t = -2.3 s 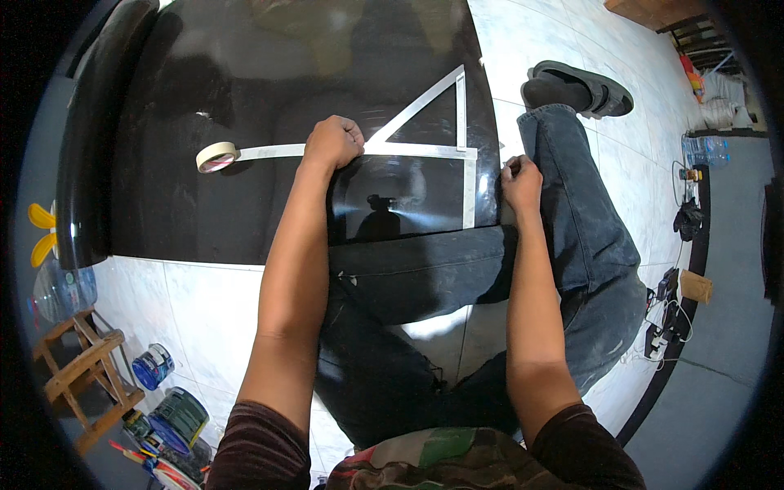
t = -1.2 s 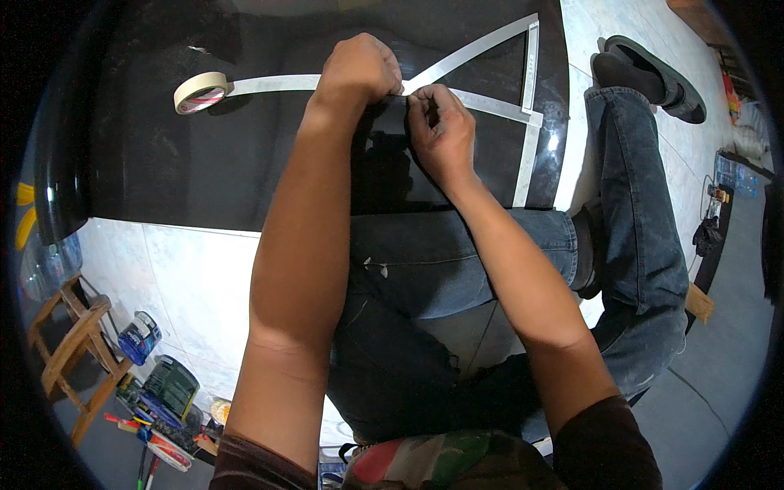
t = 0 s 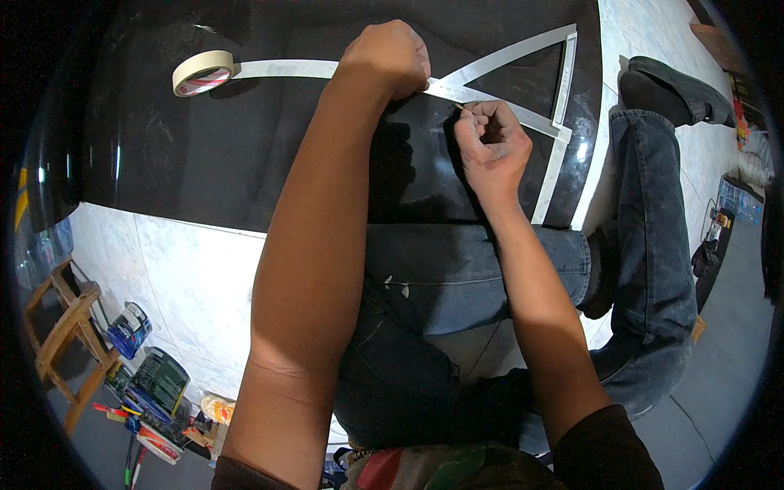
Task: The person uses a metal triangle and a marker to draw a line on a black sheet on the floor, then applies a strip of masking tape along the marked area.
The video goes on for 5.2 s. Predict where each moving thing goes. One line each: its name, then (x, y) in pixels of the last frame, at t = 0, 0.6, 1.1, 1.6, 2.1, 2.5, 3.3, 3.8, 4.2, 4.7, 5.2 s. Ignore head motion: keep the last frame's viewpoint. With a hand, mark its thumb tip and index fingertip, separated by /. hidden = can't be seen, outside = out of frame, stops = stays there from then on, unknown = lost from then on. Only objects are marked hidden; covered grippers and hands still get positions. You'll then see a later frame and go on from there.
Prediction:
metal triangle ruler: (521, 81) (521, 81) (521, 80) (522, 81) (521, 82) (522, 81) (520, 81) (519, 80) (514, 78) (490, 57) (396, 40)
thin small marker nib: (461, 108) (438, 100) (437, 99) (436, 99) (436, 98) (436, 98) (434, 97) (579, 104) (542, 82) (489, 58) (433, 41)
black marker: hidden hidden hidden hidden hidden hidden hidden hidden hidden (368, 58) (264, 81)
left hand: (412, 77)/(412, 74) (412, 79)/(413, 70) (409, 74)/(416, 66) (408, 73)/(418, 69) (411, 73)/(413, 67) (412, 72)/(412, 65) (411, 69)/(413, 63) (408, 73)/(412, 74) (414, 81)/(412, 77) (394, 72)/(395, 52) (298, 75)/(292, 56)
right hand: (463, 117)/(468, 114) (443, 109)/(446, 104) (442, 111)/(448, 110) (438, 108)/(445, 106) (433, 107)/(443, 105) (433, 109)/(445, 107) (436, 107)/(445, 107) (589, 116)/(590, 101) (552, 79)/(565, 82) (519, 49)/(538, 63) (440, 46)/(452, 37)

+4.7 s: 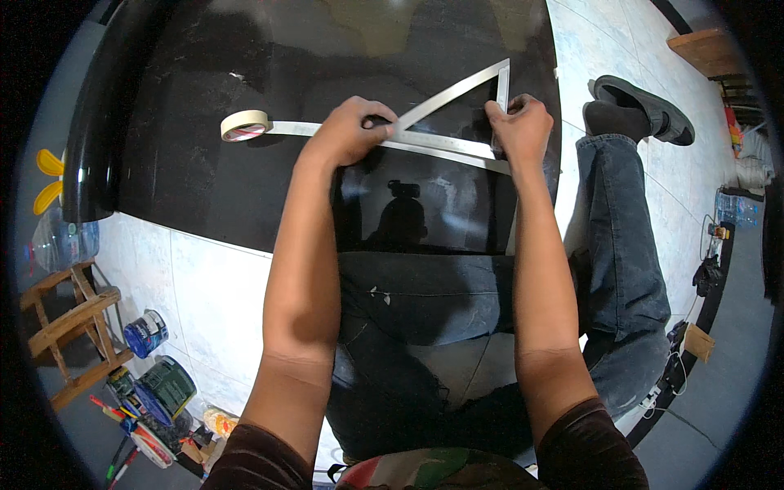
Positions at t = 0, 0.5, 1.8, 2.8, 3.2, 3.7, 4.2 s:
metal triangle ruler: (464, 116) (391, 107) stops
thin small marker nib: (463, 117) (419, 106) hidden hidden hidden hidden hidden
black marker: (369, 122) (290, 137) (292, 149) stops
left hand: (388, 134)/(390, 117) (316, 134)/(312, 118) (316, 136)/(302, 124) (304, 132)/(298, 123) stops
right hand: (488, 106)/(506, 115) (424, 110)/(434, 102) (416, 120)/(425, 101) (418, 123)/(427, 101) (419, 123)/(429, 102) (420, 123)/(429, 102) (441, 113)/(440, 105)

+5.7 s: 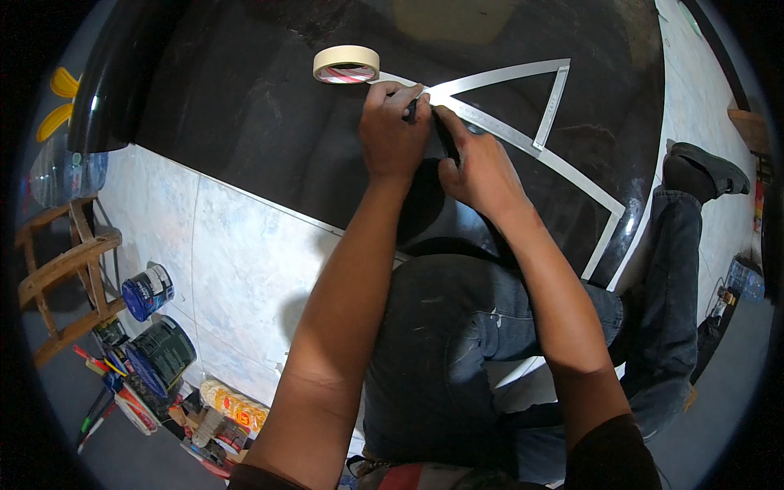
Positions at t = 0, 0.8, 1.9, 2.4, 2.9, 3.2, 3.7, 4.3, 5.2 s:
thin small marker nib: hidden hidden (460, 128) (441, 113) stops
right hand: (448, 165)/(444, 112) (449, 165)/(444, 111) (462, 139)/(462, 125) (451, 123)/(448, 117) stops

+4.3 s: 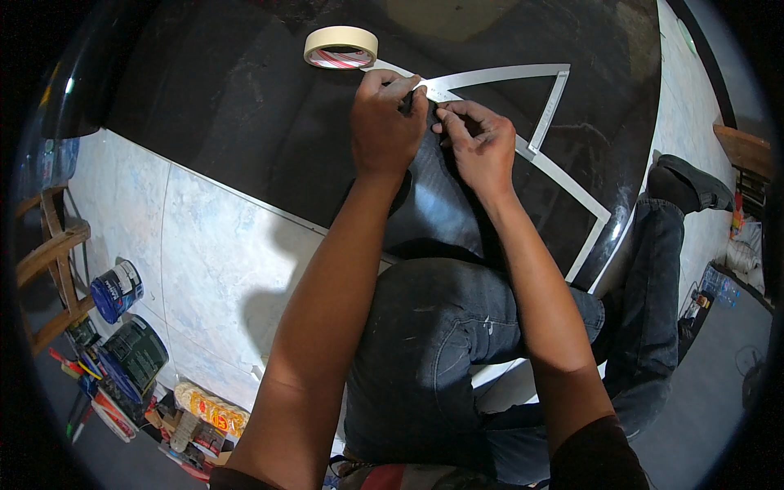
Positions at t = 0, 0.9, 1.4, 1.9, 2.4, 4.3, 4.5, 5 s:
metal triangle ruler: (508, 102) (509, 99) (508, 99) (510, 99) (510, 98) (622, 279) (632, 290) (667, 310)
thin small marker nib: (437, 107) (441, 106) (439, 104) (439, 104) (618, 138) stops
black marker: (405, 104) (404, 104) (404, 104) (403, 104) (393, 104) (289, 104) (315, 101) (319, 100)
left hand: (423, 89)/(416, 75) (422, 90)/(415, 78) (422, 90)/(415, 78) (421, 88)/(415, 78) (405, 88)/(411, 75) (316, 89)/(305, 88) (337, 87)/(326, 86) (341, 90)/(329, 84)
right hand: (446, 112)/(439, 112) (446, 113)/(437, 112) (444, 113)/(436, 112) (444, 112)/(437, 111) (603, 135)/(610, 131) (633, 297)/(632, 302) (639, 302)/(638, 307) (672, 236)/(677, 220)

